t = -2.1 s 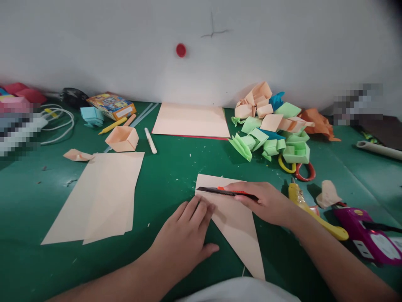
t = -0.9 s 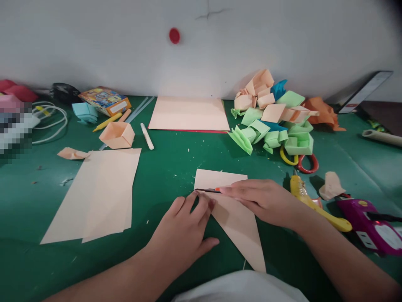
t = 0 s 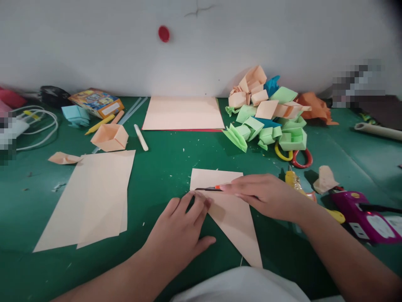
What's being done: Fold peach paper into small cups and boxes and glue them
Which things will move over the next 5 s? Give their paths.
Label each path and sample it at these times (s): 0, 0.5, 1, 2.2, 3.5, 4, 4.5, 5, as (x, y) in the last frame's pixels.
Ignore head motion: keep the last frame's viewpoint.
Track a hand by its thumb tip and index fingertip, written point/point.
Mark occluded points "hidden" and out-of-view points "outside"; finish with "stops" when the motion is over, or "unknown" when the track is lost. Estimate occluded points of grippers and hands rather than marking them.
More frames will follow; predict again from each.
orange utility knife: (220, 189) (222, 188) (225, 187) (232, 185) (235, 187) (239, 189) (241, 189) (243, 189)
right hand: (240, 192)/(219, 190) (243, 192)/(222, 188) (245, 190)/(224, 187) (250, 187)/(230, 186) (257, 189)/(234, 189) (260, 190)/(238, 189) (262, 193)/(241, 189) (264, 192)/(243, 189)

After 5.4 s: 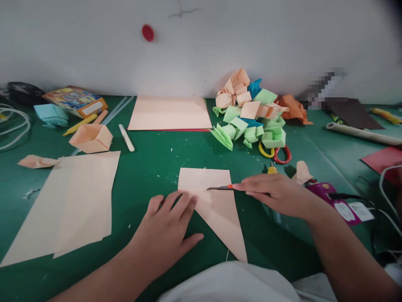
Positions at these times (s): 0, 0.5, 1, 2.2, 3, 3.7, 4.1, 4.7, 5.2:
orange utility knife: (232, 187) (234, 187) (236, 187) (243, 188) (249, 185) (254, 185) (259, 187) (267, 189) (262, 172)
peach paper folded into a triangle: (215, 211) (215, 211) (216, 211) (216, 211) (215, 207) (215, 207) (216, 207) (212, 209) (171, 221)
left hand: (201, 228)/(196, 201) (201, 228)/(196, 201) (201, 227)/(196, 200) (200, 227)/(196, 201) (192, 223)/(195, 198) (193, 223)/(196, 198) (193, 223)/(196, 199) (193, 219)/(194, 194) (177, 203)/(177, 193)
right hand: (250, 190)/(232, 187) (252, 190)/(232, 187) (256, 190)/(236, 187) (264, 192)/(243, 187) (270, 187)/(247, 187) (275, 188)/(252, 187) (278, 189)/(257, 187) (287, 195)/(264, 189) (271, 184)/(262, 163)

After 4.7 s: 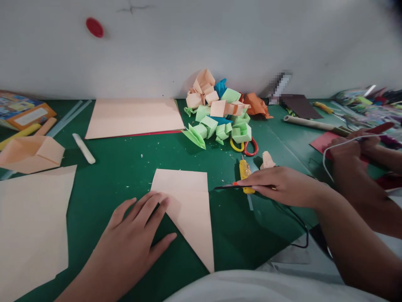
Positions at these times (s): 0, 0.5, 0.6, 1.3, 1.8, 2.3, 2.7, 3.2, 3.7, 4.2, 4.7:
orange utility knife: (237, 185) (231, 170) (223, 165) (206, 178) stops
peach paper folded into a triangle: (190, 213) (145, 236) (142, 238) (131, 251) stops
left hand: (170, 229)/(169, 202) (151, 215)/(151, 204) (151, 215)/(152, 198) (142, 216)/(153, 198) (143, 214)/(151, 199) (144, 214)/(154, 197) (148, 218)/(153, 198) stops
right hand: (254, 187)/(236, 184) (240, 179)/(231, 160) (231, 175)/(222, 160) (163, 206)/(158, 182) (163, 208)/(163, 183) (166, 206)/(161, 182) (161, 211)/(155, 186) (167, 212)/(156, 188) (156, 226)/(154, 187) (157, 222)/(157, 185) (154, 209)/(154, 182)

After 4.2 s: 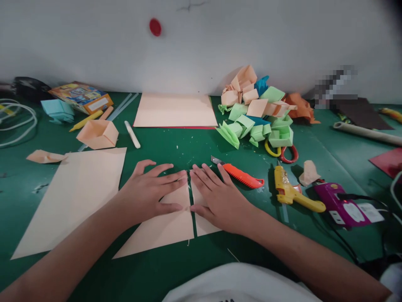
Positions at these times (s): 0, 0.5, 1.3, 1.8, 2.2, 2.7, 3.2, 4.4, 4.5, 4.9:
peach paper folded into a triangle: (166, 226) (167, 227) (166, 227) (166, 227) (167, 227) (167, 228) (167, 227) (168, 230) (168, 232) (174, 255)
peach paper strip: (205, 216) (206, 213) (208, 214) (207, 214) (210, 216) (211, 217) (212, 216) (218, 223) stops
left hand: (181, 206)/(186, 183) (182, 204)/(184, 184) (180, 202)/(185, 183) (181, 203)/(185, 183) (179, 201)/(185, 184) (181, 204)/(187, 183) (181, 204)/(186, 183) (177, 200)/(186, 171) (178, 199)/(184, 169) (181, 203)/(191, 179)
right hand: (190, 207)/(190, 174) (188, 195)/(188, 170) (193, 192)/(191, 177) (194, 196)/(190, 182) (196, 206)/(194, 198) (200, 203)/(193, 201) (200, 200)/(189, 196) (198, 196)/(193, 184) (197, 197)/(192, 183) (197, 194)/(194, 191)

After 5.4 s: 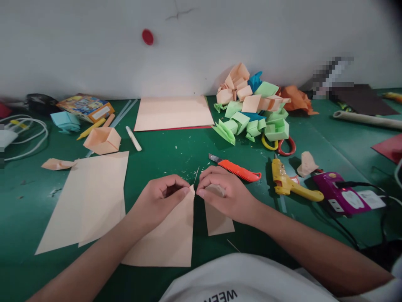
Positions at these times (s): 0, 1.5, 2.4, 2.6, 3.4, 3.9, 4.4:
peach paper folded into a triangle: (170, 237) (175, 242) (180, 240) (181, 240) (181, 237) (183, 241) (182, 217)
left hand: (190, 188)/(191, 195) (192, 189)/(190, 199) (195, 190)/(188, 204) (191, 188)/(185, 201) (191, 188)/(188, 199) (187, 185)/(184, 195) (174, 172)/(174, 180)
right hand: (199, 191)/(198, 196) (199, 195)/(200, 198) (198, 197)/(202, 197) (203, 192)/(206, 193) (199, 192)/(199, 196) (208, 187)/(209, 189) (199, 201)/(200, 203)

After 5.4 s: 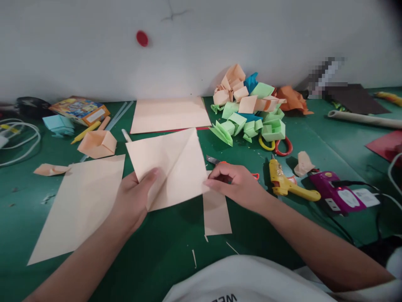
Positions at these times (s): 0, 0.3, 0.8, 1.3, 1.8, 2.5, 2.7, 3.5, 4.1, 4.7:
peach paper folded into a triangle: (171, 168) (120, 147) (145, 154) (155, 157) (156, 154) (155, 155) (154, 154) (143, 156) stops
peach paper strip: (216, 207) (215, 207) (208, 194) (205, 184) (202, 212) (178, 188) (175, 182) (180, 134) hidden hidden
left hand: (159, 167)/(159, 166) (142, 157)/(140, 154) (141, 166)/(132, 164) (146, 164)/(136, 163) (148, 163)/(138, 158) (144, 163)/(139, 157) (144, 162)/(137, 157) (135, 161)/(131, 159) (134, 160)/(131, 161) (132, 158)/(133, 162)
right hand: (205, 183)/(213, 186) (204, 208)/(194, 172) (202, 199)/(197, 158) (207, 179)/(196, 161) (208, 242)/(193, 209) (170, 199)/(171, 181) (173, 180)/(169, 167) (173, 136)/(176, 137) (206, 63)/(209, 56) unknown

